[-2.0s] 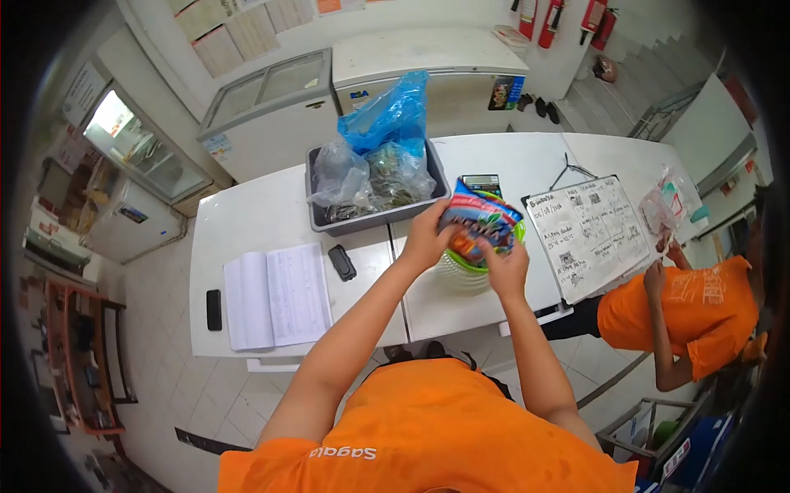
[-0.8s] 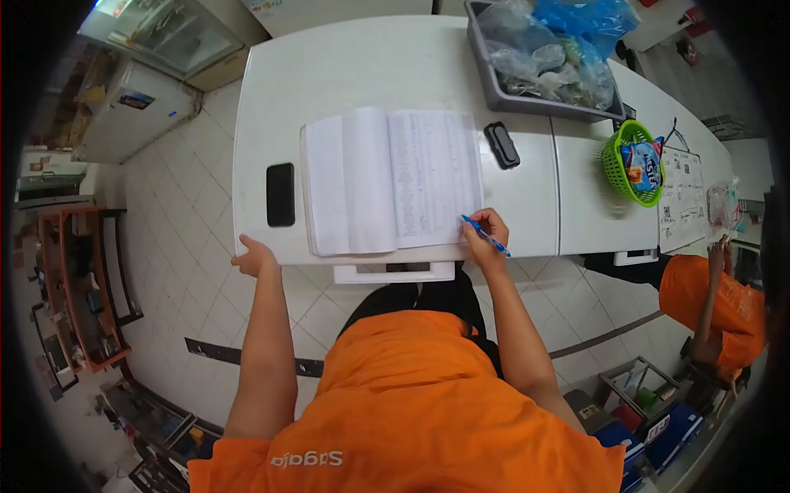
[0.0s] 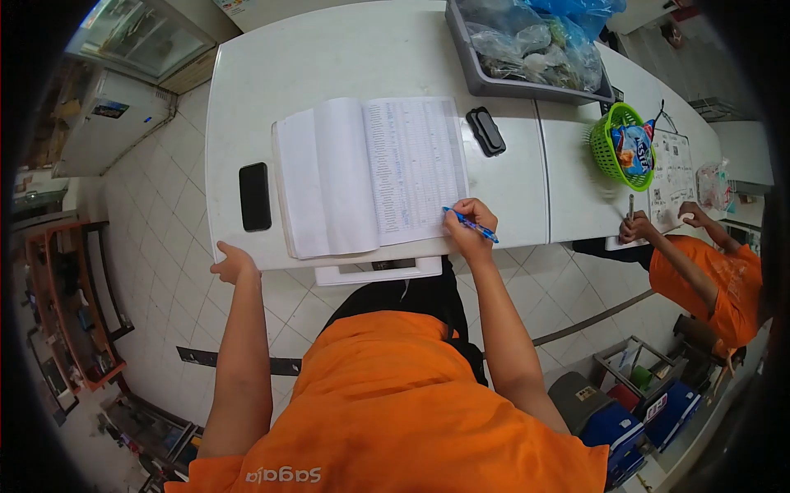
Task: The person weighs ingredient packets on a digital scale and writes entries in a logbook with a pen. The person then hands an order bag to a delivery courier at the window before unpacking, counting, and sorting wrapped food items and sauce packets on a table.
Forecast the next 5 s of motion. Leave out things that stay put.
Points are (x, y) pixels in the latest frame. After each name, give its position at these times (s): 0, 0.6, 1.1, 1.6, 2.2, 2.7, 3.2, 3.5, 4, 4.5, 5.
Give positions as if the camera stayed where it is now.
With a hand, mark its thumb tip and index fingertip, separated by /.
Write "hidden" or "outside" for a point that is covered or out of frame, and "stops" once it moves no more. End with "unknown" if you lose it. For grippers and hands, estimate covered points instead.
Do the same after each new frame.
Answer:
blue Nestea packet: (633, 149) (633, 149) (633, 149) (633, 149) (633, 149) (633, 149) (633, 149) (641, 165) (655, 175) (757, 220) (757, 220)
green plastic basket: (623, 148) (623, 148) (623, 148) (623, 148) (623, 148) (623, 148) (641, 152) (648, 163) (662, 174) hidden hidden
blue pen: (470, 224) (468, 225) (467, 227) (465, 226) (454, 212) (407, 174) stops
blue plastic bag: (580, 15) (580, 15) (580, 15) (580, 15) (580, 15) (580, 15) (580, 15) (580, 15) outside outside hidden
left hand: (219, 243)/(220, 266) (219, 243)/(218, 267) (219, 242)/(218, 268) (220, 244)/(218, 267) (220, 241)/(218, 267) (219, 241)/(216, 265) (410, 157)/(406, 150) (588, 27)/outside unknown
right hand: (450, 213)/(458, 215) (451, 212)/(458, 215) (451, 212)/(459, 216) (451, 212)/(460, 217) (454, 204)/(458, 193) (512, 212)/(517, 200) (623, 174)/(612, 169) (617, 191)/(611, 175) (621, 202)/(612, 198) outside unknown

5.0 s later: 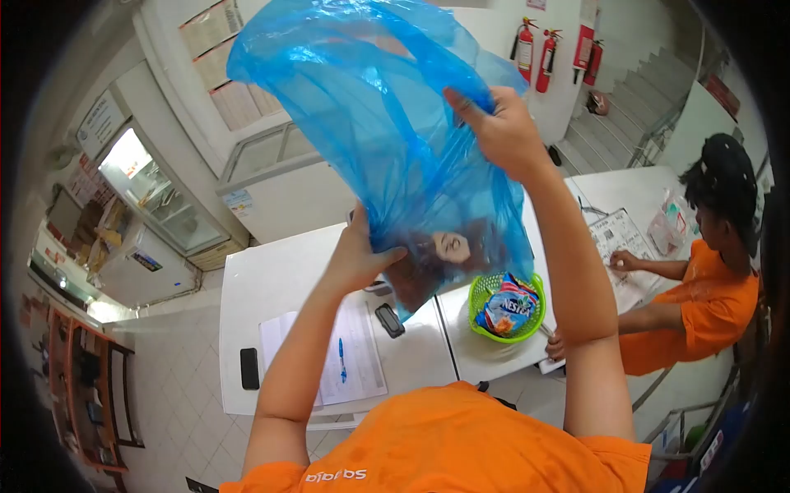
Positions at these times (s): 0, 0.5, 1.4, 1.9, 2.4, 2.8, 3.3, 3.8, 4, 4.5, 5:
green plastic basket: (506, 308) (511, 302) (514, 298) (504, 290) stops
blue plastic bag: (401, 154) (472, 247) (457, 306) (459, 308) (460, 311) (462, 294) (450, 303) (453, 298) (442, 313) (457, 343) (440, 359)
left hand: (408, 253)/(368, 188) (410, 341)/(425, 280) (407, 358)/(387, 331) (417, 365)/(398, 336) (420, 365)/(420, 342) (413, 365)/(416, 338) (429, 335)/(412, 284) (421, 229)/(398, 225) (418, 278)/(426, 276) (426, 359)/(421, 354) (387, 332)/(395, 327)
right hand: (445, 92)/(457, 123) (533, 222)/(524, 247) (523, 327)/(535, 320) (460, 367)/(495, 344) (473, 352)/(468, 349) (483, 344)/(476, 341) (500, 338)/(516, 300) (480, 282)/(497, 265) (444, 379)/(435, 371) (478, 331)/(491, 315) (498, 386)/(487, 379)

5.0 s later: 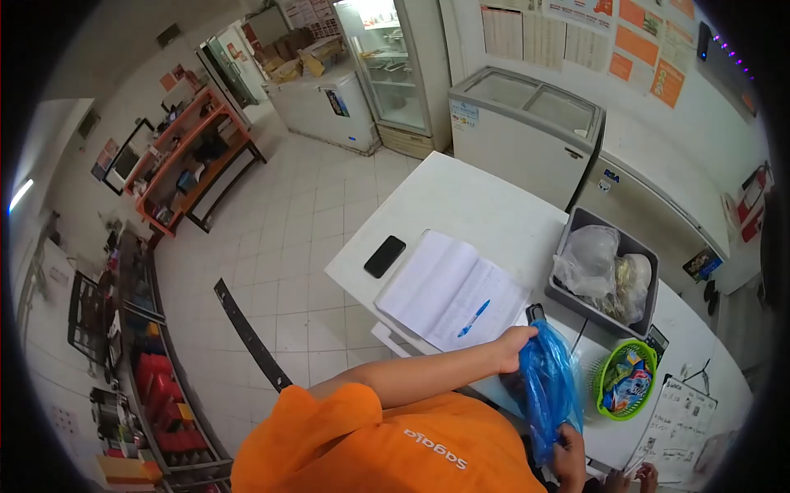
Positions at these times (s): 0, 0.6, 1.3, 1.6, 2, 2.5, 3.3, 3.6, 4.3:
blue plastic bag: (548, 388) (572, 389) (555, 393) (543, 398) (545, 403) (554, 382) (559, 375) stops
strip of orange sauce packets: hidden hidden hidden hidden (544, 398) (554, 383) (687, 338) (607, 203) (501, 244)
left hand: (543, 334)/(552, 336) (552, 320)/(567, 308) (546, 325)/(548, 317) (544, 351)/(529, 359) (538, 374)/(551, 362) (520, 360)/(539, 342) (668, 328)/(679, 307) (632, 113)/(637, 116) (480, 314)/(492, 283)
right hand: (557, 447)/(557, 434) (613, 446)/(618, 435) (593, 430)/(592, 416) (590, 429)/(596, 427) (530, 430)/(541, 424) (562, 410)/(576, 391) (729, 387)/(746, 341) (677, 373)/(687, 349) (563, 405)/(561, 397)

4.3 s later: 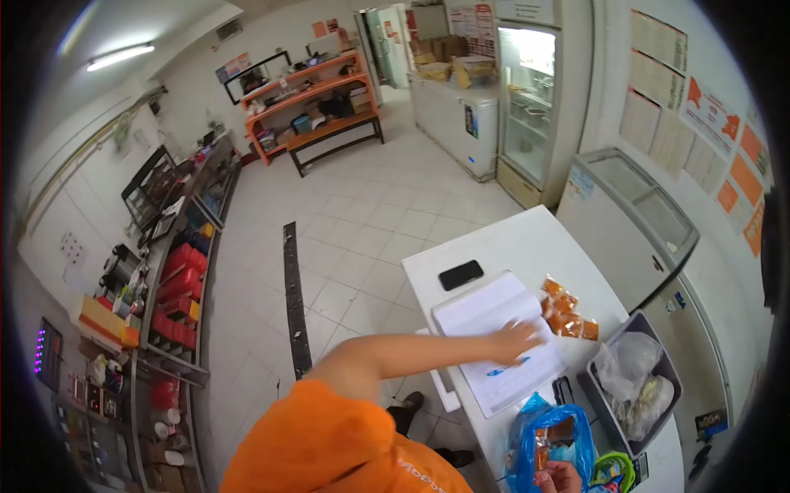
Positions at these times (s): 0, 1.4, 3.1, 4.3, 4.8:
left hand: (517, 364)/(541, 342) (244, 350)/(243, 357) (242, 155)/(244, 154) (236, 141)/(234, 143) (234, 124)/(232, 129)
right hand: (544, 473)/(546, 466) (230, 186)/(235, 188) (245, 145)/(247, 146) (248, 116)/(250, 115) (246, 120)/(246, 118)

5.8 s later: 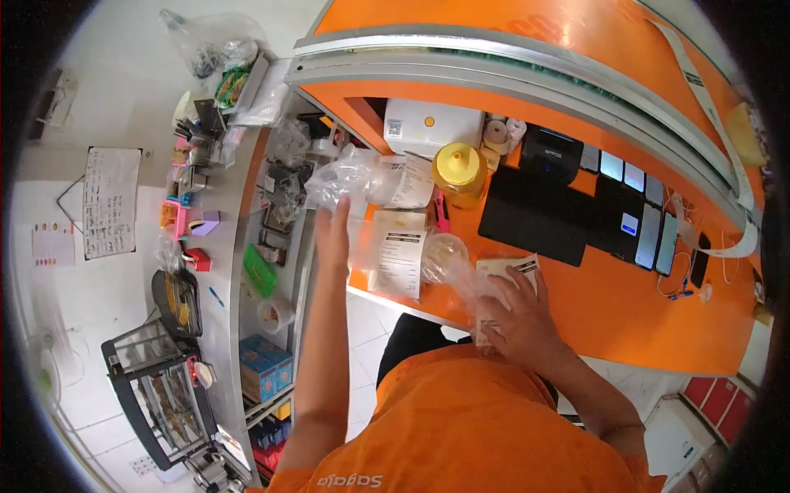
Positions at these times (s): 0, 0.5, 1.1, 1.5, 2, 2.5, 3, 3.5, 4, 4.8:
clear order bag with brown box and receipt: (377, 180) (351, 179) (309, 256) (339, 256) (604, 11) outside outside stops
clear order bag with red box and receipt: (504, 293) (504, 293) (504, 293) (504, 293) (504, 293) (504, 293) (504, 293) (506, 300) (485, 307) outside
left hand: (346, 201)/(330, 203) (336, 189)/(341, 185) (296, 272)/(288, 239) (308, 271)/(312, 242) (366, 273)/(347, 237) (374, 271)/(361, 249) (369, 257)/(377, 261) (368, 257)/(372, 255) (455, 303)/(462, 279) outside
right hand: (484, 332)/(484, 301) (431, 317)/(441, 284) (332, 326)/(369, 248) (347, 323)/(416, 242) (687, 83)/(704, 75) outside/(639, 15) (521, 253)/(539, 225) (473, 323)/(477, 306) (450, 373)/(464, 361) (555, 284)/(586, 249)

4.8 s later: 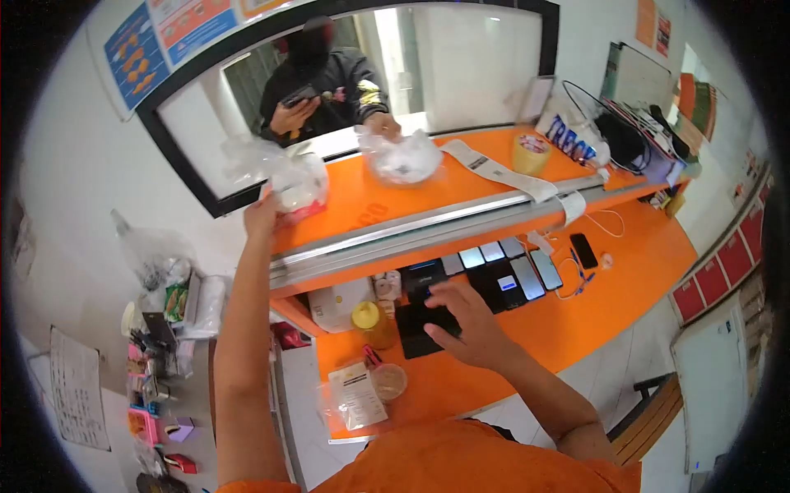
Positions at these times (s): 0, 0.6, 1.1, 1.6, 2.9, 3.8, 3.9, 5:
clear order bag with red box and receipt: (290, 179) (301, 213) hidden hidden hidden hidden hidden hidden
left hand: (274, 191)/(278, 197) (369, 427)/(379, 423) unknown
right hand: (431, 328)/(434, 304) (427, 401)/(422, 392) unknown

